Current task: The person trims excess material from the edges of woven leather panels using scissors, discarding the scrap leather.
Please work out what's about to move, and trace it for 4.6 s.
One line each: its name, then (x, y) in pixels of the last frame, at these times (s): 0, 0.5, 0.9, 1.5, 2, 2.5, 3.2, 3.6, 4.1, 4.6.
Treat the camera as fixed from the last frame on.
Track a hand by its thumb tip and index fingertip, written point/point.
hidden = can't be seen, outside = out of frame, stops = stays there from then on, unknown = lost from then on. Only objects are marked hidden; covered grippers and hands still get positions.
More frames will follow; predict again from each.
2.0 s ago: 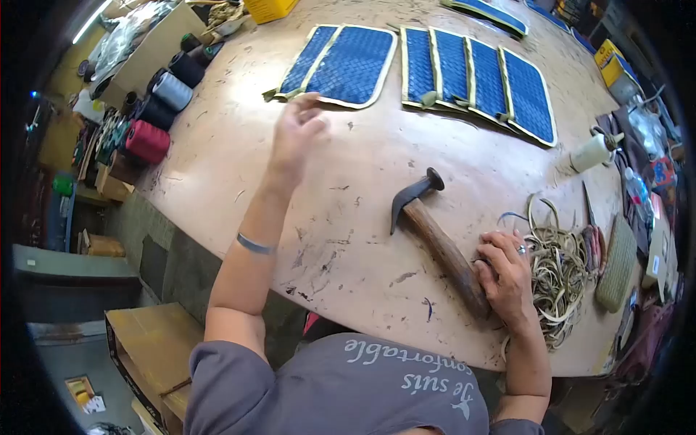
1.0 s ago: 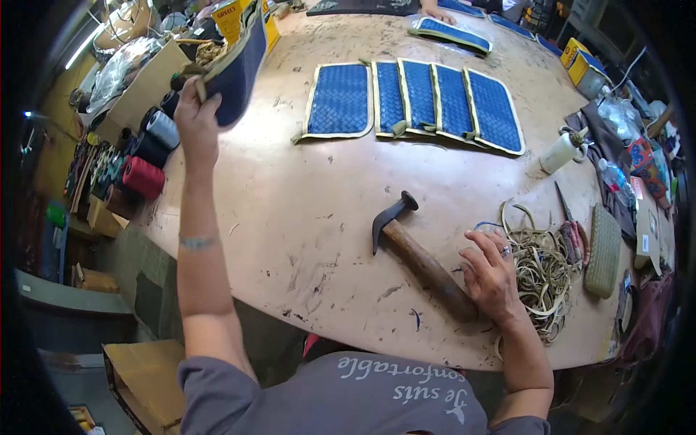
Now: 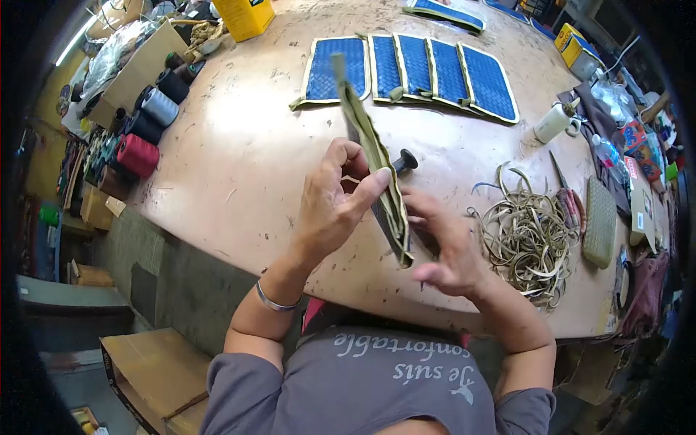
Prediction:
blue woven leather pouch: (373, 165) (387, 190) (381, 167) (379, 187) (382, 197) (380, 200) (383, 183) (388, 181) (386, 181) (382, 181)
left hand: (382, 174)/(362, 168) (366, 201)/(379, 185) (392, 255)/(372, 225) (379, 258)/(380, 209) (378, 238)/(378, 205) (381, 237)/(382, 207) (392, 215)/(391, 186) (395, 212)/(399, 185) (385, 193)/(392, 185) (381, 192)/(385, 184)
right hand: (407, 266)/(405, 197) (429, 202)/(415, 194) (413, 202)/(401, 188) (409, 225)/(402, 194) (394, 244)/(398, 182) (391, 252)/(396, 185) (409, 210)/(418, 193) (417, 205)/(418, 182) (414, 210)/(414, 180) (409, 211)/(413, 177)

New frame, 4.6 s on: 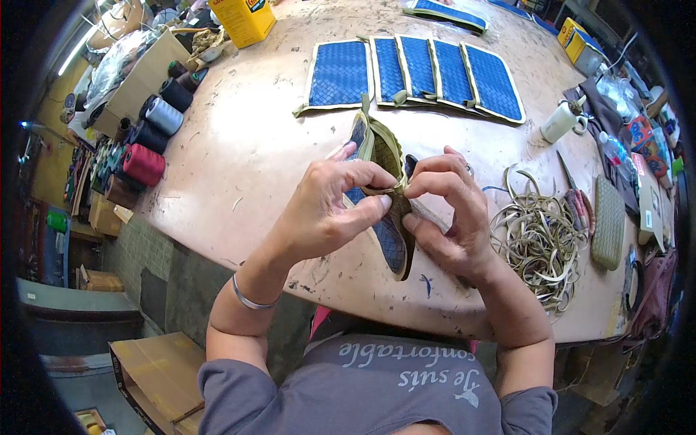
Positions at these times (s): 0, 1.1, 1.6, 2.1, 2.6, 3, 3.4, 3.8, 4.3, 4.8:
blue woven leather pouch: (384, 191) (337, 204) (361, 237) (364, 235) (282, 185) (336, 204) (339, 206) (337, 206) (309, 207) (322, 195)
left hand: (383, 203)/(388, 194) (432, 311)/(402, 263) (381, 252)/(380, 217) (318, 182)/(317, 168) (228, 189)/(211, 164) (262, 214)/(254, 224) (262, 215)/(256, 229) (260, 222)/(255, 231) (260, 229)/(254, 243) (264, 218)/(255, 207)
right hand: (412, 221)/(416, 187) (384, 178)/(381, 178) (381, 191)/(359, 164) (377, 197)/(363, 175) (331, 202)/(312, 177) (335, 264)/(318, 244) (337, 269)/(321, 247) (339, 268)/(326, 248) (343, 264)/(323, 242) (329, 236)/(292, 203)

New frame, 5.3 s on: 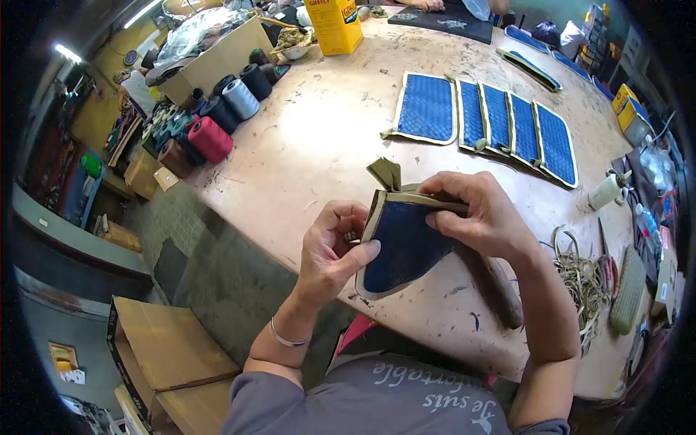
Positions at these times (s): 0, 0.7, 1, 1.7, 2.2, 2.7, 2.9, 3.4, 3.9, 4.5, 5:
blue woven leather pouch: (411, 234) (407, 229) (407, 254) (403, 263) (401, 266) (415, 265) (418, 259) (407, 259) (413, 259) stops
scissors with red wrapped handles: (606, 259) (606, 259) (606, 259) (606, 259) (606, 259) (606, 259) (605, 261) (630, 273) (477, 365) stops
left hand: (376, 246)/(367, 207) (350, 261)/(360, 233) (390, 295)/(400, 273) (386, 317)/(384, 280) (393, 319)/(387, 276) (388, 308)/(384, 269) (391, 306)/(390, 269) (375, 306)/(371, 275) (409, 312)/(402, 270) stops
right hand: (441, 218)/(425, 199) (419, 274)/(419, 261) (445, 262)/(444, 257) (409, 329)/(413, 324) (408, 330)/(414, 323) (531, 292)/(539, 283) (611, 278)/(616, 270) (632, 274)/(636, 259) (480, 368)/(473, 379) (467, 368)/(470, 375) (469, 371)/(472, 377)

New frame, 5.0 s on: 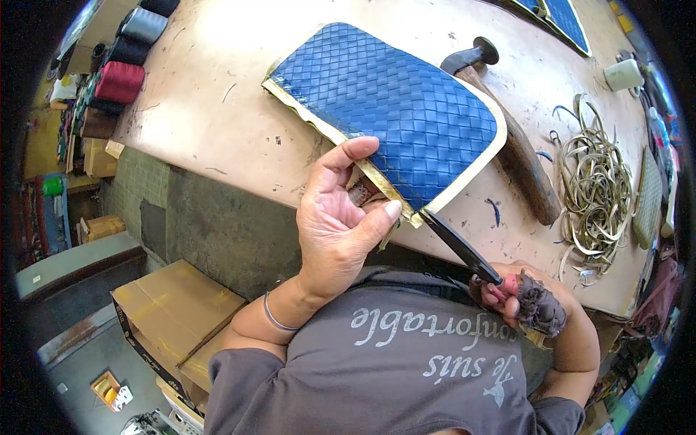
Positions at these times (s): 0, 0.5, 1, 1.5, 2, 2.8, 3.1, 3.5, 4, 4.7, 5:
scissors with red wrapped handles: (498, 282) (491, 278) (488, 281) (484, 281) (483, 281) (483, 279) (480, 274) (477, 273) (480, 270) (477, 267) (475, 283)
left hand: (398, 206)/(371, 140) (403, 210)/(376, 142) (401, 210)/(377, 143) (399, 209)/(363, 126) (390, 207)/(357, 126) (394, 211)/(356, 123) (400, 217)/(360, 128) stops
right hand: (501, 307)/(499, 302) (486, 309)/(491, 297) (472, 315)/(489, 294) (472, 308)/(481, 298) (484, 311)/(474, 299) (477, 308)/(486, 301) (470, 304)/(482, 297) (471, 299)/(485, 295) (476, 296)/(482, 297) (468, 301)/(479, 291) (467, 304)/(476, 292)

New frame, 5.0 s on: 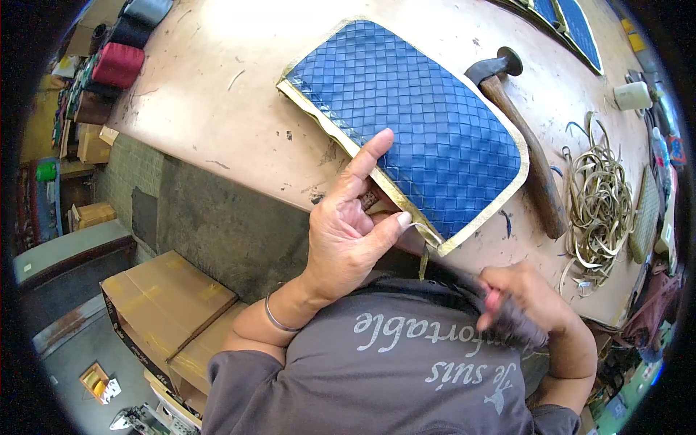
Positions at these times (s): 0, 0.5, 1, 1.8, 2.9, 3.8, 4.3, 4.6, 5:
scissors with red wrapped handles: (486, 294) (514, 258) (509, 249) (510, 249) (532, 270) (531, 255) (526, 262) (525, 264) (519, 269)
left hand: (408, 216)/(385, 132) (392, 218)/(415, 194) (414, 240)/(439, 230) (372, 280)/(377, 262) (349, 267)/(351, 258) (289, 248)/(304, 222) (334, 255)/(355, 230) (352, 280)/(366, 234) (354, 241)/(368, 207)
right hand: (479, 314)/(487, 303) (509, 276)/(510, 290) (525, 250)/(516, 286) (527, 247)/(513, 285) (545, 274)/(524, 288) (544, 261)/(510, 275) (533, 267)/(514, 283) (537, 268)/(515, 282) (517, 278)/(517, 283)

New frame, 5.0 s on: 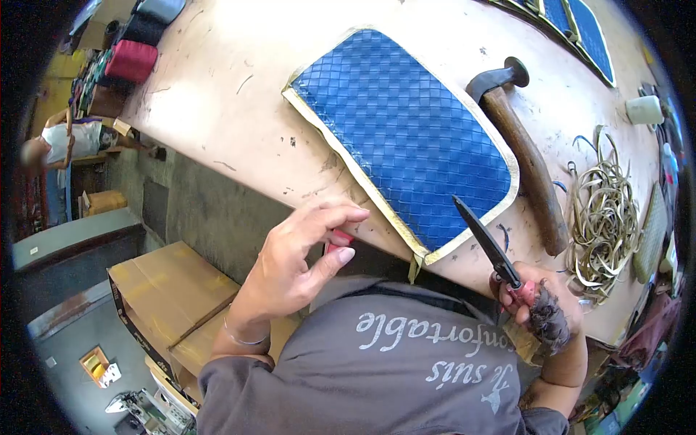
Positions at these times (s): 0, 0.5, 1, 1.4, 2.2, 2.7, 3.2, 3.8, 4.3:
blue woven leather pouch: (405, 139) (409, 142) (411, 144) (413, 144) (411, 145) (410, 141) (423, 136) (431, 100) (420, 107)
scissors with red wrapped handles: (514, 284) (502, 299) (490, 303) (496, 302) (491, 296) (592, 251) (601, 212) hidden hidden
left hand: (349, 248)/(363, 216) (400, 220)/(392, 171) (402, 217)/(386, 146) (405, 215)/(385, 140) (402, 217)/(387, 144) (396, 235)/(398, 164) (418, 220)/(437, 160) (472, 154)/(503, 73) (495, 216)/(495, 73)
right hand: (509, 294)/(510, 298) (508, 318)/(504, 313) (492, 338)/(500, 317) (501, 311)/(487, 321) (480, 325)/(492, 313) (585, 246)/(586, 248) (591, 245)/(616, 202) (601, 302)/(605, 56) (613, 228)/(551, 4)

